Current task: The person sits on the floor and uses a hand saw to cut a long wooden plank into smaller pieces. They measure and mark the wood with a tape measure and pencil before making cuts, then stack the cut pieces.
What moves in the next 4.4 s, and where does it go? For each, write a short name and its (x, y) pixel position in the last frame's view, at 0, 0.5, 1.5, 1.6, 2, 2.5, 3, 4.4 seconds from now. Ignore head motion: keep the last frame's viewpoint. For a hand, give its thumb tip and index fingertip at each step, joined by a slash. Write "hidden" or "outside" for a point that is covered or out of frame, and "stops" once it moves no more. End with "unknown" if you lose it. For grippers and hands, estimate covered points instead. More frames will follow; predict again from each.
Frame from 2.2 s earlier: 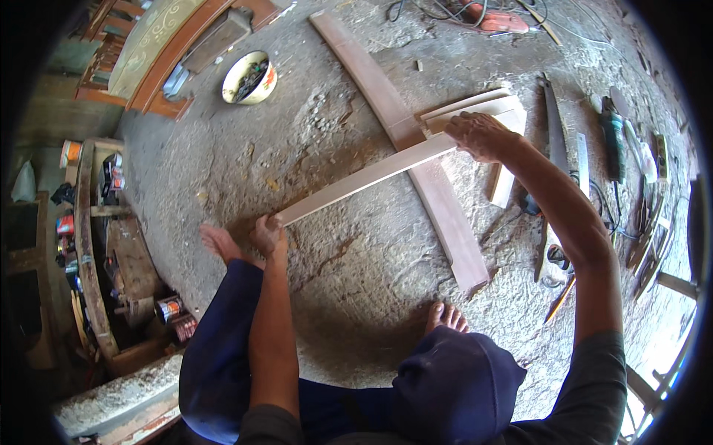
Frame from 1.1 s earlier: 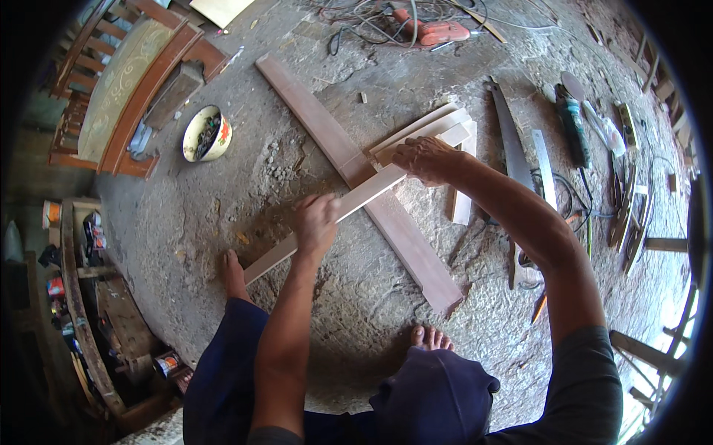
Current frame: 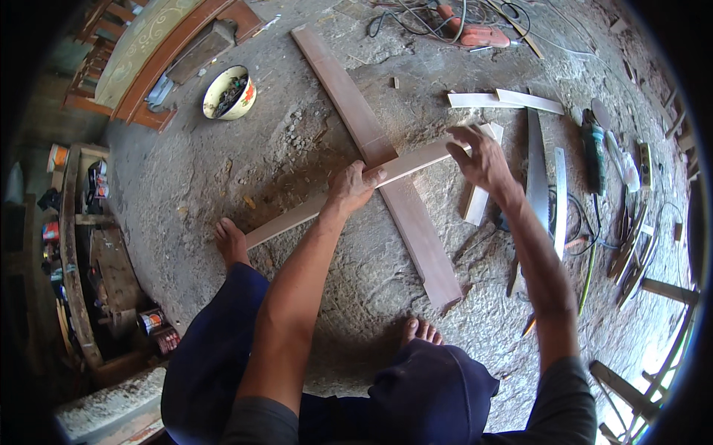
pale wooden plank: (373, 178) (352, 161) stops
hand saw with wooden handle: (537, 195) (537, 195) (497, 214) (476, 214) (453, 217) (455, 218) (455, 217) (470, 241)
left hand: (382, 170)/(360, 172) (365, 155)/(346, 157) (389, 151)/(383, 132) (389, 151)/(383, 131) (392, 150)/(386, 127) (388, 148)/(388, 130) (387, 145)/(391, 127) (386, 142)/(388, 129)
right hand: (451, 149)/(448, 134) (512, 252)/(520, 232) (509, 314)/(531, 292) (489, 310)/(509, 287) (475, 302)/(491, 275) (478, 303)/(491, 276) (478, 302)/(493, 275) (495, 327)/(506, 303)

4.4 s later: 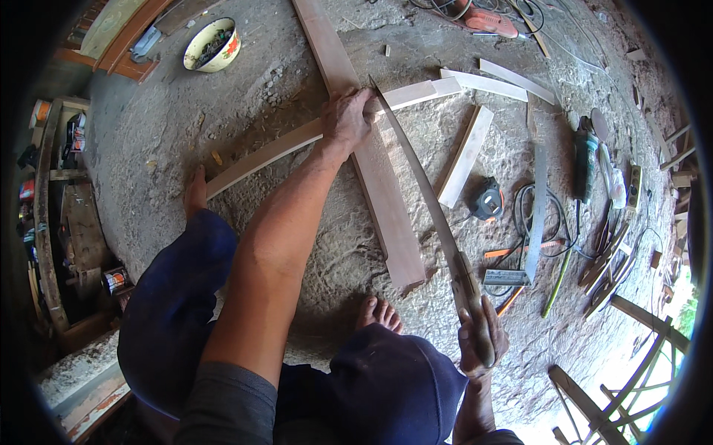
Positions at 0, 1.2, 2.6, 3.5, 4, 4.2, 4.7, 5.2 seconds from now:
hand saw with wooden handle: (441, 222) (419, 181) (429, 223) (404, 147) (403, 143) (427, 213) (420, 177) (488, 181)
left hand: (366, 109)/(372, 96) (371, 107)/(372, 97) (372, 114)/(370, 96) (374, 114)/(372, 97) (376, 115)/(372, 96) (374, 115)/(369, 94) (366, 113)/(368, 94) (391, 109)/(393, 92)
right hand: (457, 318)/(472, 294) (436, 263)/(446, 236) (447, 310)/(454, 284) (422, 243)/(434, 212) (418, 229)/(428, 201) (443, 306)/(454, 279) (433, 259)/(449, 235) (478, 303)/(506, 282)

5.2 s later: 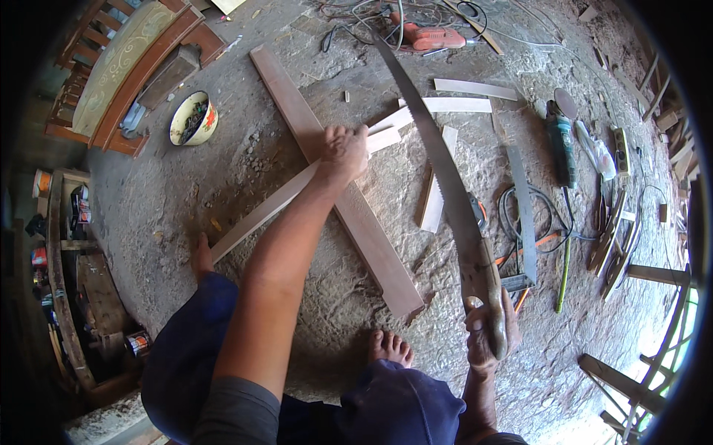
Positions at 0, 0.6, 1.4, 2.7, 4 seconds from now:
pale wooden plank: (303, 180) (278, 204) (285, 182) (343, 153) (345, 154)
hand saw with wooden handle: (457, 200) (457, 195) (433, 206) (402, 233) (416, 213)
left hand: (362, 152)/(360, 135) (274, 204)/(269, 187) (266, 196)/(261, 193) (327, 155)/(325, 151) (342, 165)/(339, 148)
right hand: (472, 318)/(498, 291) (478, 322)/(499, 284) (457, 316)/(482, 278) (422, 310)/(442, 280) (435, 308)/(458, 280)

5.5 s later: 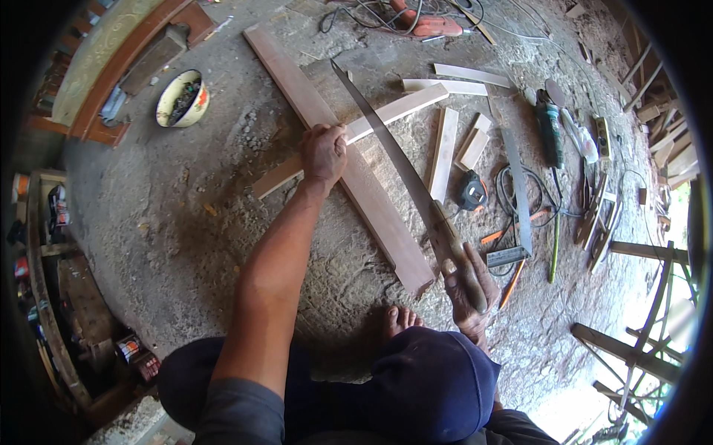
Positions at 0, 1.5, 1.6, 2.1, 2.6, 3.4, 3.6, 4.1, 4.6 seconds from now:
hand saw with wooden handle: (419, 191) (445, 207) (441, 207) (405, 205) (406, 208) (400, 203) (401, 205) (411, 223) (412, 227)
left hand: (344, 138)/(344, 129) (333, 142)/(327, 134) (335, 140)/(329, 132) (346, 141)/(341, 125) stops
right hand: (445, 275)/(465, 244) (469, 304)/(491, 270) (467, 301)/(489, 267) (439, 294)/(454, 262) (436, 294)/(445, 269) (433, 295)/(442, 266) (434, 296)/(443, 269) (446, 317)/(456, 292) (446, 318)/(454, 294)

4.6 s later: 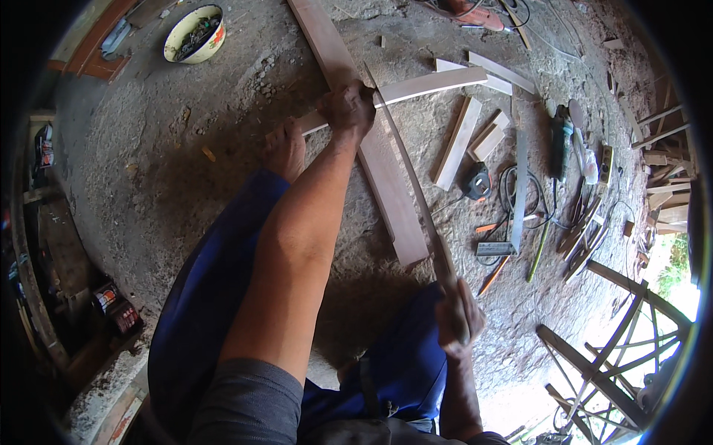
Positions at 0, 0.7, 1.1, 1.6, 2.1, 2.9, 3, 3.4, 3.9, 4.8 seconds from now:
pale wooden plank: (373, 98) (373, 97) (373, 97) (372, 98) (372, 99) (371, 98) (371, 99) (371, 97) (373, 96) (321, 118)
hand saw with wooden handle: (423, 207) (410, 162) (414, 181) (413, 185) (411, 187) (407, 168) (419, 209) (408, 167) (407, 161) (410, 168)
left hand: (368, 92)/(364, 93) (370, 108)/(367, 89) stops
right hand: (439, 299)/(453, 279) (425, 247)/(438, 222) (432, 268)/(443, 247) (430, 270)/(439, 248) (427, 278)/(439, 259) (426, 257)/(436, 234) (436, 298)/(447, 279) (426, 252)/(436, 229) (423, 247)/(434, 223) (429, 252)/(441, 229)

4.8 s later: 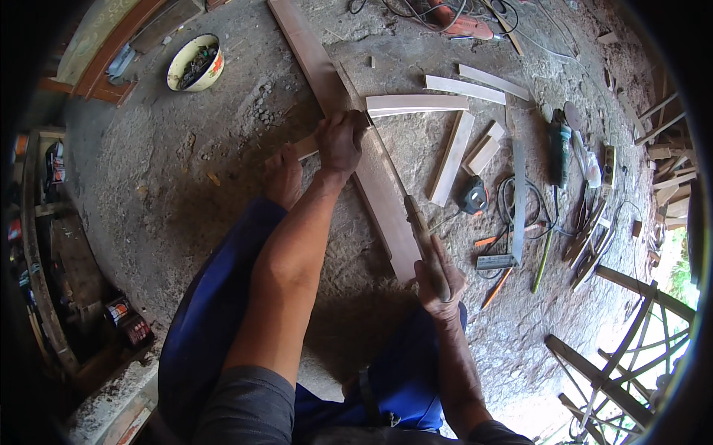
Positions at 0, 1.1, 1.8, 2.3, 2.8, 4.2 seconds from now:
pale wooden plank: (317, 141) (390, 190) (485, 268) (530, 132) (479, 85) (454, 132)
hand saw with wooden handle: (401, 187) (346, 169) (369, 175) stops
left hand: (360, 131)/(357, 113) (464, 76)/(497, 49) (555, 171)/(539, 169) (543, 124)/(531, 136) (498, 83)/(469, 81) (463, 158)/(453, 114)
right hand: (423, 269)/(433, 245) (368, 258)/(356, 238) (472, 326)/(443, 304) (515, 172)/(487, 178) (469, 132)/(476, 131) (566, 244)/(571, 248)

